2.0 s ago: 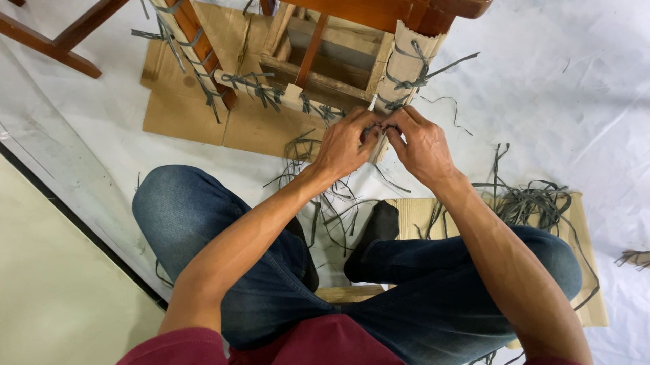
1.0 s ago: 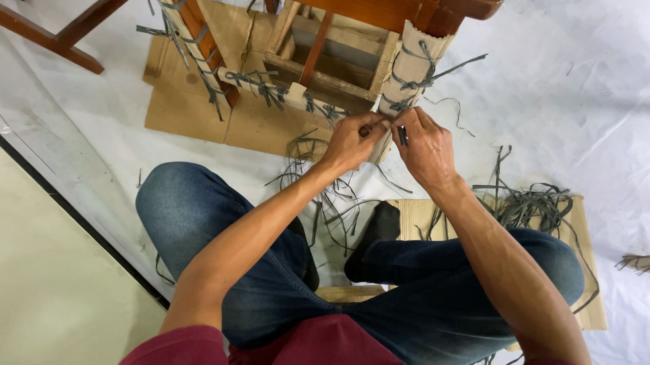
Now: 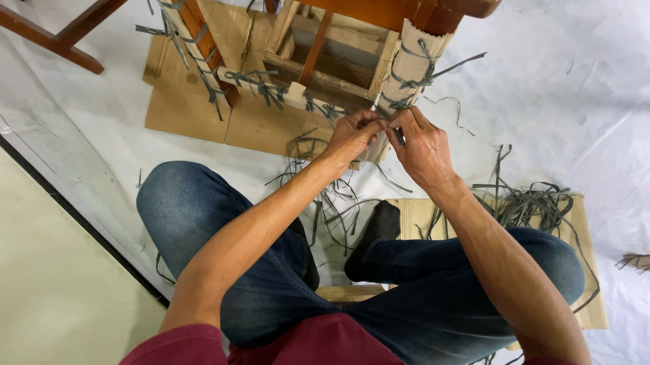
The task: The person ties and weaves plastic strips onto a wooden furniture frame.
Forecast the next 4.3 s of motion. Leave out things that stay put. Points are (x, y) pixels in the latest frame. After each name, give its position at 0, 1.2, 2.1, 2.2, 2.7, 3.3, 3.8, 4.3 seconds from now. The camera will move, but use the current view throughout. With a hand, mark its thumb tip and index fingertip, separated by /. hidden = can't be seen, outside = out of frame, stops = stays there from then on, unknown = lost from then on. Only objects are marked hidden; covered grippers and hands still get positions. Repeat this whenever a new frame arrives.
left hand: (383, 124)/(384, 124) (374, 114)/(368, 121) (376, 117)/(373, 122) (376, 117)/(370, 122) (384, 126)/(381, 126) (378, 117)/(379, 114) (382, 129)/(387, 113) (381, 125)/(386, 115)
right hand: (389, 133)/(395, 126) (411, 126)/(413, 129) (395, 127)/(404, 123) (393, 127)/(402, 123) (394, 120)/(397, 115) (389, 123)/(394, 122) (389, 125)/(395, 121) (391, 129)/(391, 122)

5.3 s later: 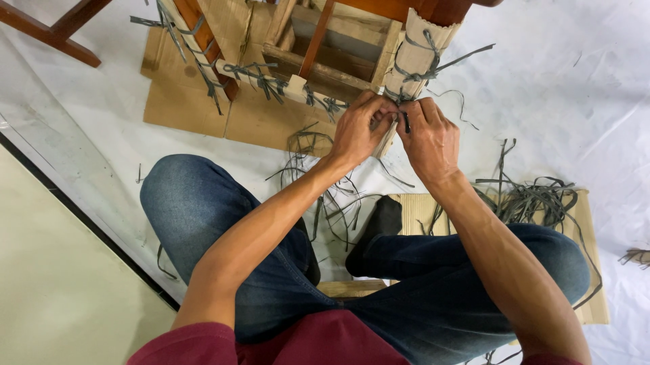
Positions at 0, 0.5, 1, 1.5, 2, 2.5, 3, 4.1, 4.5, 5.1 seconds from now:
left hand: (392, 116)/(392, 112) (396, 114)/(395, 110) (398, 109)/(398, 109) (400, 111)/(400, 107) (398, 112)/(398, 109) (397, 108)/(399, 108) (398, 110)/(399, 110) (398, 107)/(399, 115) (393, 106)/(395, 116) (393, 102)/(394, 104)
right hand: (400, 116)/(405, 111) (402, 114)/(408, 112) (402, 112)/(411, 112) (401, 116)/(410, 115) (403, 121)/(408, 116) (401, 118)/(406, 112) (401, 121)/(406, 115) (405, 116)/(411, 114) (406, 115)/(412, 114) (417, 114)/(427, 116)

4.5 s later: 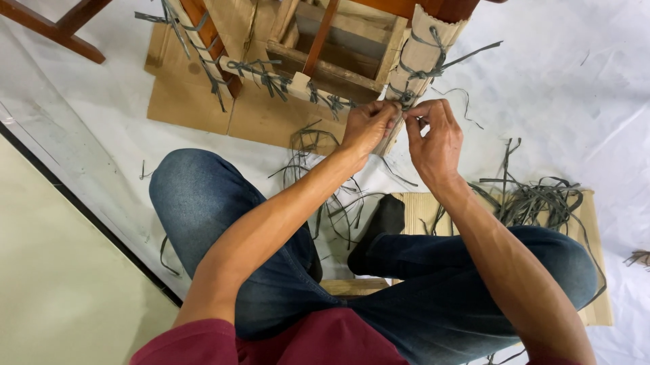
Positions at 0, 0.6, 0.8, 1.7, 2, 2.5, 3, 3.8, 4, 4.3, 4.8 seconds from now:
dark gray plastic strip: (402, 109) (406, 107) (407, 106) (409, 91) stops
dark gray plastic strip: hidden hidden hidden hidden hidden hidden (339, 165) (354, 160) (357, 153) (439, 146) (472, 99)
left hand: (395, 106)/(397, 116) (396, 102)/(397, 104) (396, 102)/(398, 104) (339, 172)/(335, 171) (320, 180)/(314, 172) (324, 188)/(323, 178) (344, 164)/(341, 155) (352, 154)/(355, 154) (342, 155)/(343, 153) (342, 134)/(342, 130) (373, 67)/(393, 43)
right hand: (408, 115)/(415, 114) (419, 114)/(429, 116) (419, 114)/(429, 114) (413, 147)/(426, 138) (416, 147)/(429, 140) (414, 150)/(425, 144) (400, 158)/(407, 154) (363, 169)/(372, 149) (380, 162)/(372, 159) (467, 109)/(453, 109) (433, 90)/(428, 91)

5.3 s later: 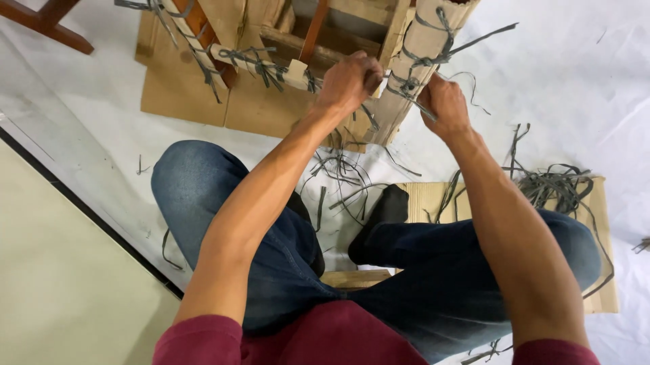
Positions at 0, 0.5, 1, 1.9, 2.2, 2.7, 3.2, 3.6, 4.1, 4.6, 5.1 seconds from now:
dark gray plastic strip: (384, 78) (380, 97) (376, 119) (378, 105) (372, 104) (383, 107) (382, 105) (387, 106) (382, 105) (395, 105) (392, 105)
left hand: (376, 74)/(377, 78) (358, 99)/(357, 100) (360, 122)/(359, 120) (370, 125)/(371, 120) (370, 128)/(366, 126) (384, 128)/(377, 129) (384, 123)/(375, 125) (384, 112)/(379, 113) (376, 104)/(375, 99) (372, 111)/(368, 107) (385, 107)/(384, 95)
right hand: (428, 93)/(429, 95) (422, 120)/(421, 107) (399, 121)/(395, 110) (385, 103)/(383, 98) (383, 105)/(378, 99) (389, 103)/(385, 93) (386, 107)/(381, 88) (388, 117)/(383, 99) (390, 108)/(387, 103) (395, 101)/(393, 101) (396, 107)/(400, 101)

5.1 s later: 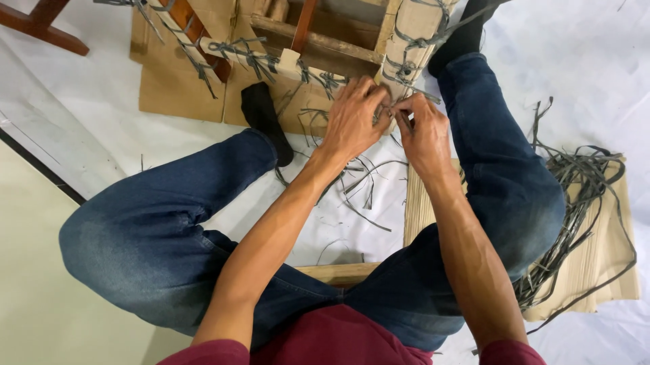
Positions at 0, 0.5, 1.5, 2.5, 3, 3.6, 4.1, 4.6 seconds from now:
dark gray plastic strip: (392, 109) (398, 111) (405, 114) (400, 99) (394, 97) (396, 98) (400, 97) (395, 106)
left hand: (385, 112)/(384, 99) (395, 101)/(395, 111) (389, 107)/(391, 97) (363, 95)/(367, 103) (356, 88)/(360, 94) (358, 91)/(364, 96) (387, 102)/(383, 100) (383, 99)/(386, 105)
right hand: (396, 113)/(400, 107) (395, 116)/(400, 112) (396, 112)/(401, 111) (430, 99)/(420, 107) (443, 92)/(460, 86) (410, 99)/(407, 109) (410, 103)/(403, 106) (385, 120)/(377, 124)

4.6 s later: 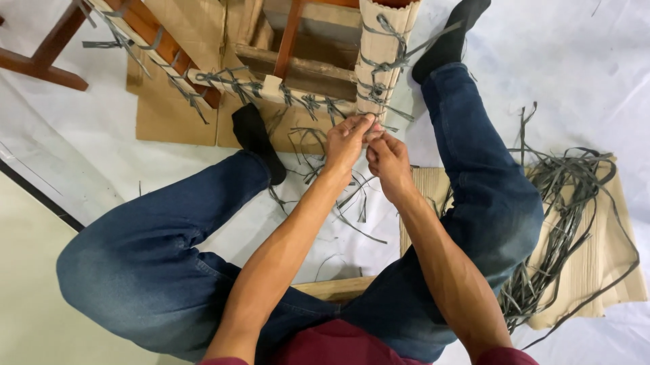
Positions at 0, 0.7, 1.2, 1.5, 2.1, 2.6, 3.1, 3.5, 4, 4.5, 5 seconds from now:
dark gray plastic strip: (378, 124) (379, 124) (384, 124) (384, 125) (372, 99) stops
dark gray plastic strip: hidden hidden hidden hidden hidden (362, 218) (360, 212) (356, 175) (358, 174) (311, 160) (334, 167)
left hand: (371, 116)/(375, 122) (371, 124)/(371, 126) (375, 129)/(371, 119) (377, 127)/(371, 123) (340, 130)/(338, 128) (339, 205)/(334, 200) (351, 203)/(345, 201) (347, 165)/(351, 161) (340, 161)/(346, 163) (306, 153)/(319, 154) (322, 153)/(335, 156)
right hand: (374, 136)/(366, 141) (382, 127)/(376, 135) (386, 123)/(377, 130) (389, 121)/(381, 129) (419, 123)/(412, 125) (379, 157)/(378, 158) (376, 162)/(375, 163) (358, 160)/(352, 173) (354, 175)/(354, 180) (364, 178)/(363, 185) (345, 167)/(340, 171)

